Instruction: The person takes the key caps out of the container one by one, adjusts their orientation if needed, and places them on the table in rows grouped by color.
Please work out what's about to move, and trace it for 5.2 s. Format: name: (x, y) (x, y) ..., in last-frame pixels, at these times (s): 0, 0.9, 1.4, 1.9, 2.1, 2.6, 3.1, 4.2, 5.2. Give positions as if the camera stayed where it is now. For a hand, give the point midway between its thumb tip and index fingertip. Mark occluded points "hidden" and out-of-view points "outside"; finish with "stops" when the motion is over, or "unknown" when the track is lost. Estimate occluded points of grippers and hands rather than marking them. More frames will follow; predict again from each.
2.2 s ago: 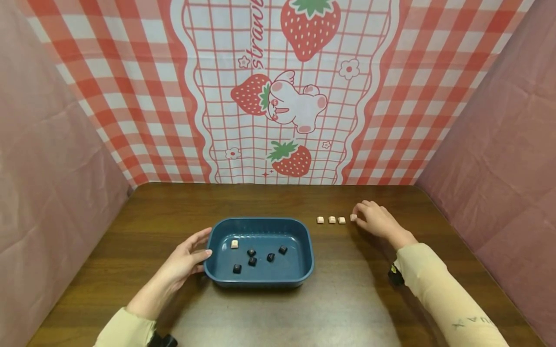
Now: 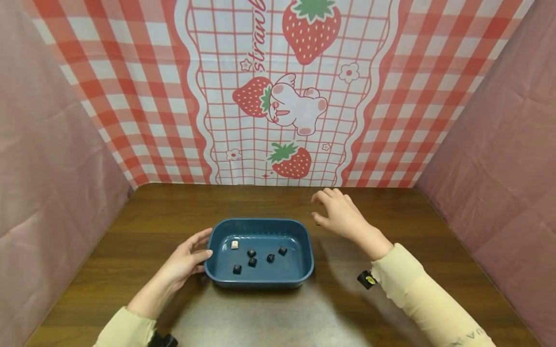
pale pink key cap: (235, 245) (235, 245) (235, 245) (235, 245) (235, 245) (235, 246) (237, 250) (244, 258) (269, 242)
right hand: (318, 209) (268, 223) (253, 238) (247, 245) (244, 247) (243, 251) (243, 252) (249, 257) (274, 240)

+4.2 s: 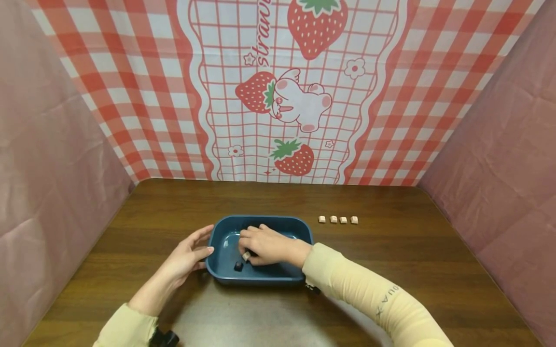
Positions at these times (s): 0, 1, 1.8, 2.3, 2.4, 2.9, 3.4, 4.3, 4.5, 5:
pale pink key cap: (246, 255) (271, 240) (312, 215) (343, 210) (347, 210) (361, 214) (364, 219) stops
right hand: (251, 255) (276, 238) (318, 215) (349, 211) (353, 211) (364, 214) (369, 220) (368, 218) (368, 215) (360, 207)

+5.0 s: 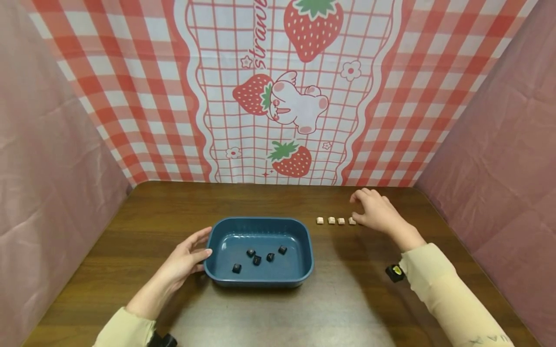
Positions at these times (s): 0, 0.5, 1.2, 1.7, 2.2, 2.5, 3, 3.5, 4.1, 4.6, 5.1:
black key cap: (270, 257) (270, 257) (270, 257) (270, 257) (270, 257) (271, 255) (271, 254) (274, 248) (285, 232) (305, 222) (321, 224)
right hand: (357, 208) (335, 208) (291, 229) (277, 246) (273, 254) (274, 256) (277, 255) (279, 249) (290, 234) (310, 223) (326, 225)

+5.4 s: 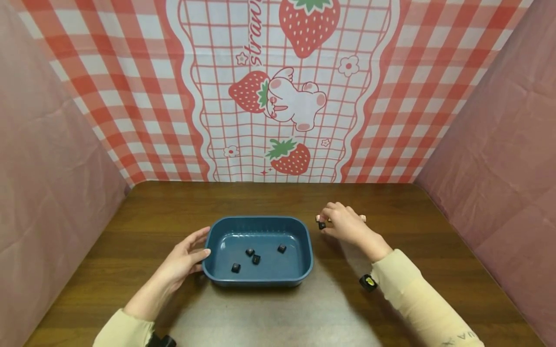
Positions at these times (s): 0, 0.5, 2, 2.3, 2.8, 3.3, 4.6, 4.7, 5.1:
right hand: (326, 227) (326, 230) (326, 224) (321, 219) (304, 221) (282, 234) (259, 259) stops

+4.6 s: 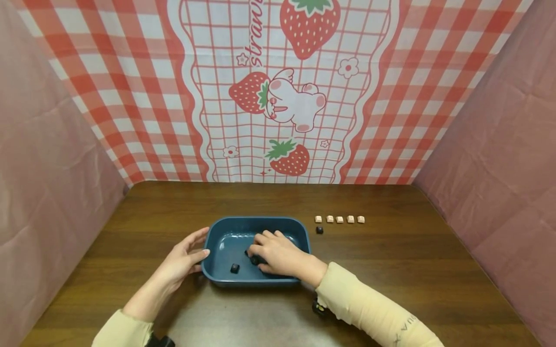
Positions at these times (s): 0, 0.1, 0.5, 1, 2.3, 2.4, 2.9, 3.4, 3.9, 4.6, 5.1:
black key cap: (255, 260) (255, 260) (257, 261) (259, 259) (297, 224) (301, 223) (324, 224) (333, 226) (331, 229) (330, 230) hidden
right hand: (258, 260) (259, 260) (261, 260) (263, 258) (302, 226) (307, 225) (329, 225) (337, 228) (335, 229) (336, 230) (331, 222)

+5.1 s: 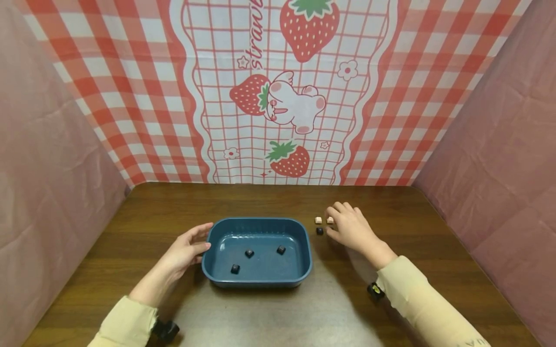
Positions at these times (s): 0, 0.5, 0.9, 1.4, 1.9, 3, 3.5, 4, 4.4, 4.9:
black key cap: (235, 269) (235, 269) (235, 269) (235, 269) (235, 269) (235, 269) (239, 269) (242, 263) (249, 252) (267, 237)
right hand: (331, 223) (317, 222) (300, 226) (276, 238) (255, 249) (239, 269) (244, 269) (247, 261) (255, 251) (272, 238)

